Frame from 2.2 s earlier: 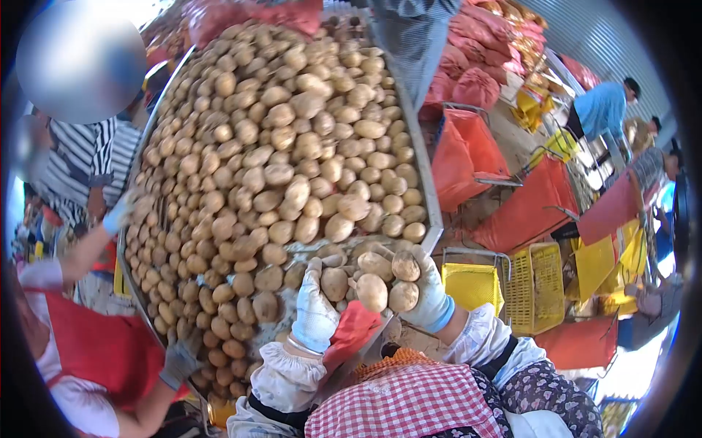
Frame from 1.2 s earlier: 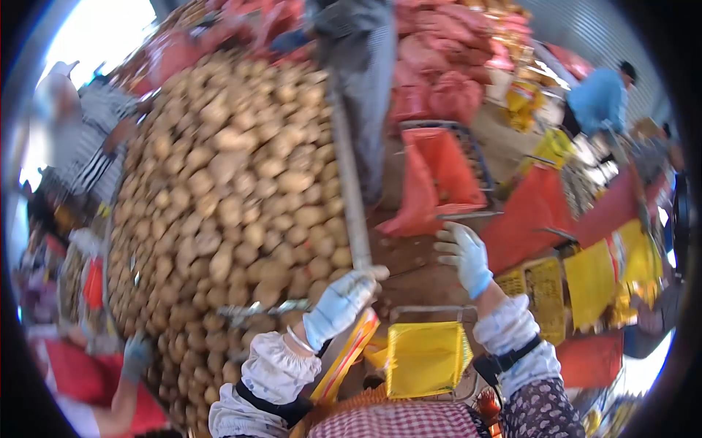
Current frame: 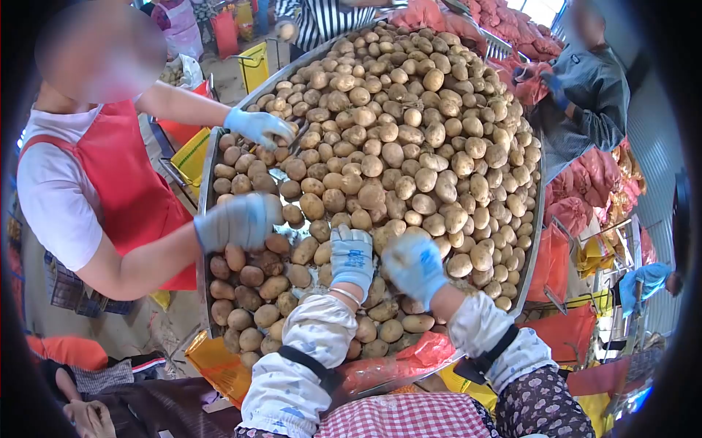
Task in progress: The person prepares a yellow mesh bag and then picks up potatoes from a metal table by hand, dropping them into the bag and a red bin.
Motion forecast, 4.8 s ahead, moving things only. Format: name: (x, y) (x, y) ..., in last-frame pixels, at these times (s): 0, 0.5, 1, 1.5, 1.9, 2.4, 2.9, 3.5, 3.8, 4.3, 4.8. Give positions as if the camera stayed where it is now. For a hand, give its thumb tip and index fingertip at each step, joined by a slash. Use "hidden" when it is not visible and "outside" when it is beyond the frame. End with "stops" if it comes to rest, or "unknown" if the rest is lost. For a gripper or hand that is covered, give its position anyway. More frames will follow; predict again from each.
small tan potato: hidden hidden (367, 239) (427, 258) hidden hidden hidden hidden hidden hidden hidden
handful of potatoes: hidden hidden hidden hidden hidden hidden (306, 222) (430, 260) (537, 328) (585, 303) hidden
left hand: (368, 249)/(363, 234) (275, 280)/(288, 271) (341, 276)/(348, 245) (329, 286)/(322, 266) (287, 225)/(281, 212) (332, 226)/(322, 208) (322, 224)/(318, 222) (437, 268)/(435, 257) (537, 333)/(536, 320) (595, 288)/(589, 272) (556, 345)/(554, 333)
right hand: (383, 261)/(388, 249) (410, 232)/(412, 210) (351, 277)/(360, 256) (430, 243)/(416, 242) (408, 250)/(400, 243) (331, 223)/(332, 208) (367, 222)/(372, 220) (491, 278)/(473, 281) (547, 323)/(535, 314) (599, 305)/(590, 306) (561, 310)/(556, 312)

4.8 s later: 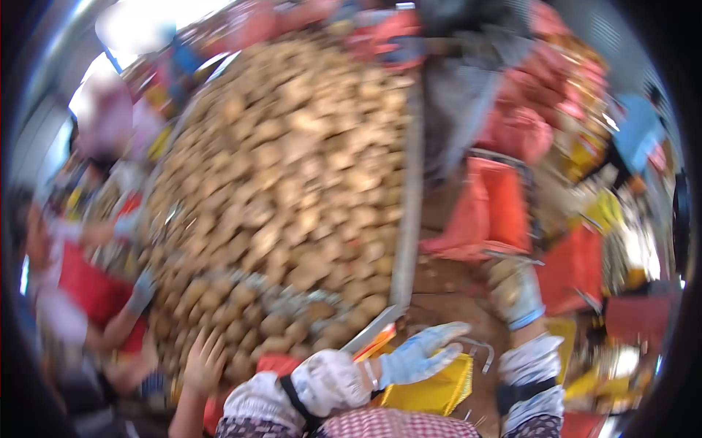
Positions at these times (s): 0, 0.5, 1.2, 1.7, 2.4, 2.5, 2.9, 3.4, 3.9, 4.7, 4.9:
handful of large potatoes: hidden hidden hidden hidden (279, 289) (315, 270) (294, 299) (298, 312) (403, 352) hidden hidden
left hand: (457, 353)/(464, 329) (248, 355)/(226, 334) (236, 349)/(218, 322) (242, 361)/(224, 336) (237, 328)/(220, 305) (233, 348)/(212, 325) (274, 276)/(260, 266) (269, 308)/(282, 296) (262, 332)/(255, 326) (227, 304)/(253, 297) (254, 325)/(246, 298)
right hand: (511, 271)/(504, 275) (312, 311)/(308, 298) (204, 274)/(215, 262) (258, 299)/(259, 298) (276, 304)/(285, 278) (314, 285)/(325, 255) (295, 293)/(291, 285) (325, 295)/(298, 284) (449, 340)/(407, 332) (282, 325)/(282, 301) (256, 318)/(251, 307)

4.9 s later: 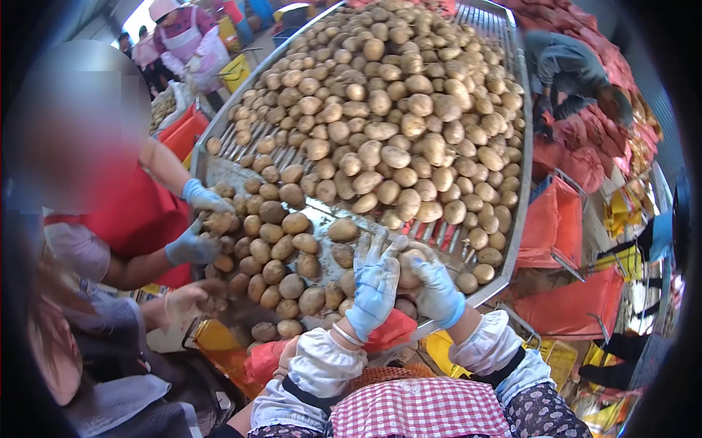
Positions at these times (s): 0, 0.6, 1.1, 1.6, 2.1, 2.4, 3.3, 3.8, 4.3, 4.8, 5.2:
large round brown potato: hidden hidden hidden hidden (400, 235) (406, 262) (397, 275) (322, 274) hidden hidden hidden
left hand: (400, 268)/(396, 237) (315, 237)/(298, 216) (256, 252)/(254, 254) (282, 213)/(272, 206) (293, 255)/(280, 251) (419, 264)/(410, 233) (288, 271)/(271, 261) (251, 311)/(241, 304) (371, 293)/(350, 262) (295, 309)/(279, 289) (385, 291)/(374, 261)
right hand: (414, 260)/(401, 248) (501, 320)/(504, 303) (359, 277)/(355, 257) (366, 243)/(366, 220) (410, 208)/(381, 214) (418, 225)/(382, 239) (417, 283)/(387, 245) (346, 257)/(339, 248) (392, 287)/(386, 276) (395, 284)/(395, 249) (404, 260)/(397, 244)

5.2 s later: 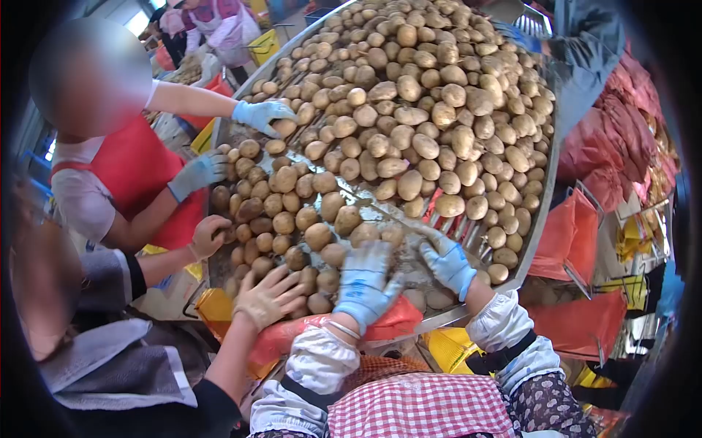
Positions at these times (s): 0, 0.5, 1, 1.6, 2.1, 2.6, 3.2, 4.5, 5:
large knobby potato: hidden hidden hidden hidden hidden hidden (375, 218) (340, 262) (413, 260)
left hand: (399, 278)/(391, 245) (337, 245)/(328, 219) (306, 267)/(295, 247) (341, 270)/(338, 241) (378, 315)/(367, 310) (318, 303)/(312, 286) (344, 289)/(324, 259) (317, 279)/(308, 249) (354, 273)/(346, 242)
right hand: (422, 249)/(416, 231) (454, 270)/(458, 254) (443, 300)/(443, 268) (388, 287)/(390, 252) (407, 326)/(419, 314) (420, 298)/(423, 280) (399, 272)/(404, 259) (344, 280)/(339, 236) (417, 228)/(384, 240)

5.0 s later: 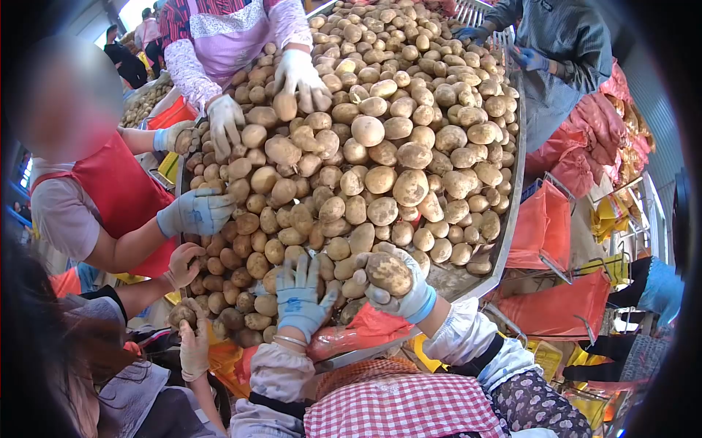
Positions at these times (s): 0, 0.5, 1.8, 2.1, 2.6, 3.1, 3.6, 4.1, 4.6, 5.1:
large knobby potato: (388, 274) (390, 278) (290, 246) (295, 254) (474, 274) (555, 289) hidden hidden hidden hidden
brown potato: hidden hidden hidden hidden hidden hidden hidden (356, 241) (325, 210) (351, 218)
large tapered potato: hidden hidden hidden hidden hidden hidden hidden (307, 194) (307, 194) (273, 193)
left hand: (332, 291)/(321, 261) (406, 300)/(378, 244) (292, 322)/(273, 301) (295, 311)/(275, 289) (309, 291)/(290, 262) (305, 288)/(289, 258) (288, 255)/(266, 227) (269, 292)/(262, 282) (264, 247)/(257, 234) (276, 200)/(265, 175)
right hand: (389, 244)/(359, 260) (397, 241)/(369, 255) (294, 235)/(276, 245) (298, 235)/(280, 249) (507, 269)/(475, 263) (549, 285)/(559, 288) (497, 263)/(499, 249) (349, 287)/(342, 259) (315, 224)/(321, 199) (361, 192)/(335, 199)

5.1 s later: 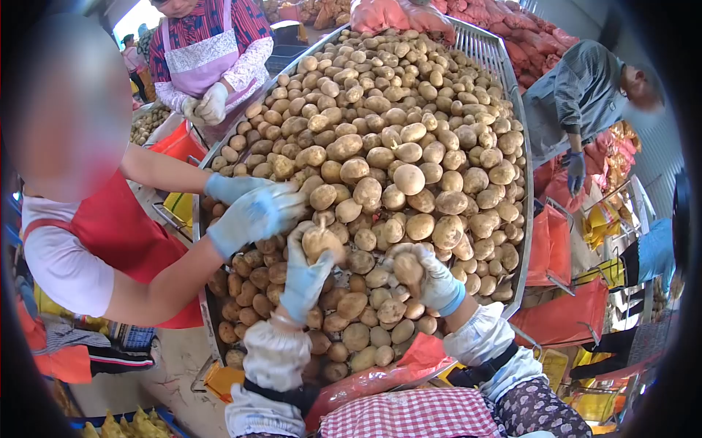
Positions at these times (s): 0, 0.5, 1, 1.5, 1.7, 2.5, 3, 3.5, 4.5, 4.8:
large tapered potato: (321, 243) (365, 331) (419, 347) (466, 337) (482, 327) (495, 347) hidden hidden hidden hidden
large oblong potato: hidden hidden hidden hidden hidden hidden hidden hidden (429, 281) (458, 297)
left hand: (334, 253)/(314, 225) (366, 309)/(377, 282) (422, 322)/(432, 317) (474, 305)/(484, 312) (492, 312)/(493, 306) (481, 332)/(489, 320) (355, 309)/(335, 277) (369, 292)/(355, 260) (397, 280)/(386, 253) (469, 314)/(453, 275)
right hand: (423, 245)/(394, 250) (379, 337)/(373, 303) (429, 346)/(437, 337) (542, 307)/(541, 306) (522, 323)/(522, 307) (516, 340)/(492, 337) (494, 312)/(480, 305) (440, 252)/(441, 223) (429, 289)/(431, 270) (480, 282)/(470, 289)

